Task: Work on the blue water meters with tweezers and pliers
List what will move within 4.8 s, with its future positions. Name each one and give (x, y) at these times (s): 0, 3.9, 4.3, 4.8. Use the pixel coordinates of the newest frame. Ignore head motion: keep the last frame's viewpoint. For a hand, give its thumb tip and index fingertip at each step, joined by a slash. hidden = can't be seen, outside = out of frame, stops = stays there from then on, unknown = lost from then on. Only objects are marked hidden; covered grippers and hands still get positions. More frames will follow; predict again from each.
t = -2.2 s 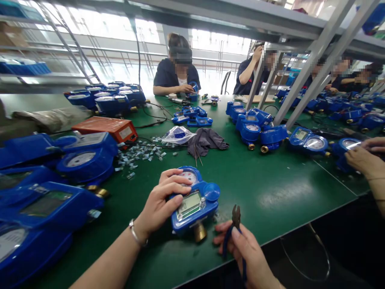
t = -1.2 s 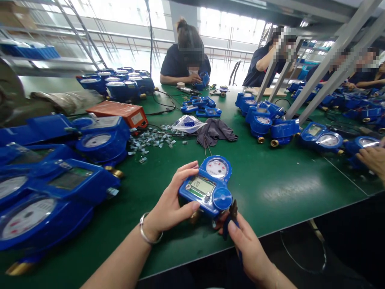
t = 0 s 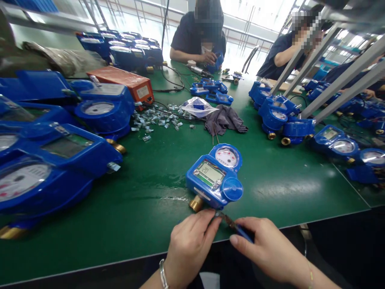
blue water meter: (215, 177) (211, 170) (208, 174) (213, 177)
blue-handled cutting pliers: (235, 227) (249, 186) (243, 183) (245, 186)
small plastic seal tag: (218, 214) (212, 207) (213, 211) (191, 224)
left hand: (216, 223)/(218, 215) (215, 218)/(214, 210) (213, 215)/(212, 214) (189, 226)/(185, 234)
right hand: (232, 238)/(234, 239) (242, 189)/(240, 185) (233, 191)/(232, 180) (239, 197)/(235, 182)

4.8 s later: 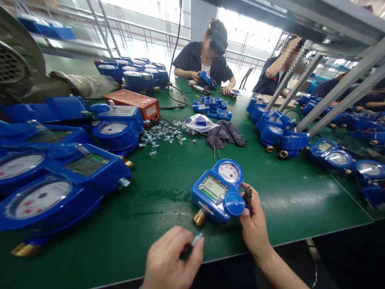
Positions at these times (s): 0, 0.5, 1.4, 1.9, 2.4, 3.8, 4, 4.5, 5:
blue water meter: (218, 191) (217, 192) (220, 189) (221, 184) (219, 185) (214, 181) stops
blue-handled cutting pliers: (248, 199) (265, 187) (250, 167) stops
metal tweezers: (217, 150) (217, 150) (232, 141) (270, 180) (262, 183) (239, 185) (245, 178) (239, 180) (240, 176)
left hand: (197, 239)/(193, 248) (183, 170)/(173, 151) (214, 217)/(213, 191) (205, 208)/(214, 176) unknown
right hand: (244, 210)/(238, 195) (256, 187)/(256, 182) (233, 143)/(234, 146) (246, 187)/(246, 184) (244, 188)/(242, 191) (235, 190)/(233, 196) (237, 188)/(235, 191) stops

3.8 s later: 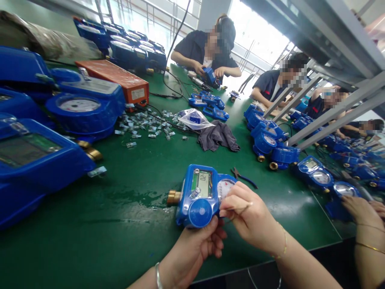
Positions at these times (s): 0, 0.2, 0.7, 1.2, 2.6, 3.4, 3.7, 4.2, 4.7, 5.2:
blue water meter: (203, 194) (203, 194) (202, 194) (203, 194) (209, 196) (220, 206) stops
metal tweezers: (237, 208) (245, 201) (238, 202) (238, 196) (281, 221) (289, 265) (265, 270) (261, 274) (256, 255) (257, 259)
left hand: (217, 217)/(223, 225) (217, 215)/(222, 225) (219, 213)/(223, 225) (221, 215)/(226, 226) (175, 222)/(182, 225) (213, 237)/(225, 247) (218, 238)/(229, 254) (218, 241)/(230, 255) (219, 241)/(230, 260) (218, 239)/(230, 258)
right hand: (226, 208)/(223, 216) (229, 205)/(226, 210) (225, 206)/(224, 210) (227, 205)/(224, 208) (263, 209)/(255, 210) (261, 241)/(256, 239) (239, 252)/(234, 249) (236, 253)/(232, 253) (236, 248)/(232, 258) (238, 249)/(232, 257)

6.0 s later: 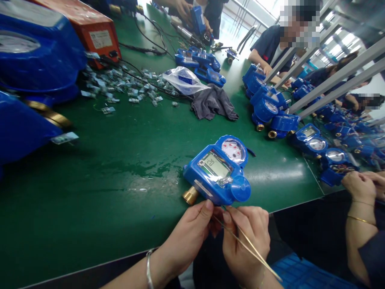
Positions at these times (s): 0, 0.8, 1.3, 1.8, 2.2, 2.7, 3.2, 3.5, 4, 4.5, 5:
blue water meter: (218, 171) (220, 173) (218, 171) (219, 171) (219, 171) (221, 173) (219, 171) (219, 172) (218, 170) (224, 174) (217, 158)
metal tweezers: (250, 246) (254, 215) (247, 203) (258, 229) (255, 236) (255, 228) (247, 203) (244, 206) (277, 227) (284, 202) (270, 141)
left hand: (214, 203)/(225, 217) (214, 202)/(224, 218) (214, 200)/(226, 217) (214, 201)/(223, 216) (213, 202)/(224, 216) (212, 201)/(224, 218) (214, 199)/(227, 215) (214, 200)/(224, 211) (188, 198)/(190, 211) (194, 185)/(200, 196) (224, 194)/(228, 201)
right hand: (227, 216)/(227, 210) (231, 211)/(226, 216) (233, 203)/(227, 212) (234, 214)/(228, 213) (229, 217)/(227, 216) (230, 214)/(226, 217) (232, 203)/(229, 209) (229, 206)/(227, 218) (262, 223)/(249, 223) (274, 190)/(262, 191) (260, 138)/(250, 144)

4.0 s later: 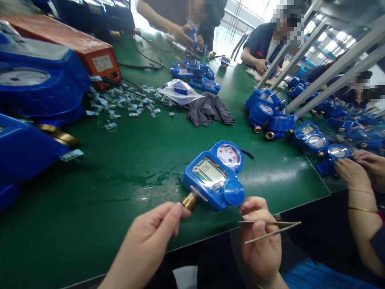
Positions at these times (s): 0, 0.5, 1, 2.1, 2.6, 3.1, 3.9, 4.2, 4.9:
blue water meter: (215, 176) (219, 180) (212, 165) stops
metal tweezers: (272, 229) (275, 204) (260, 145) (251, 226) (251, 223) (250, 202) (254, 217) (251, 207) (254, 230)
left hand: (185, 205)/(189, 217) (191, 192)/(198, 202) (222, 199)/(226, 206) (219, 194)/(221, 207) (219, 195)/(220, 209) (221, 197)/(225, 210) stops
right hand: (258, 226)/(246, 227) (266, 193)/(254, 194) (250, 142)/(241, 149) (229, 206)/(228, 203) (229, 207)/(226, 208) (233, 199)/(227, 203) (235, 205)/(228, 204) (235, 202)/(227, 203) (231, 208)/(227, 204)

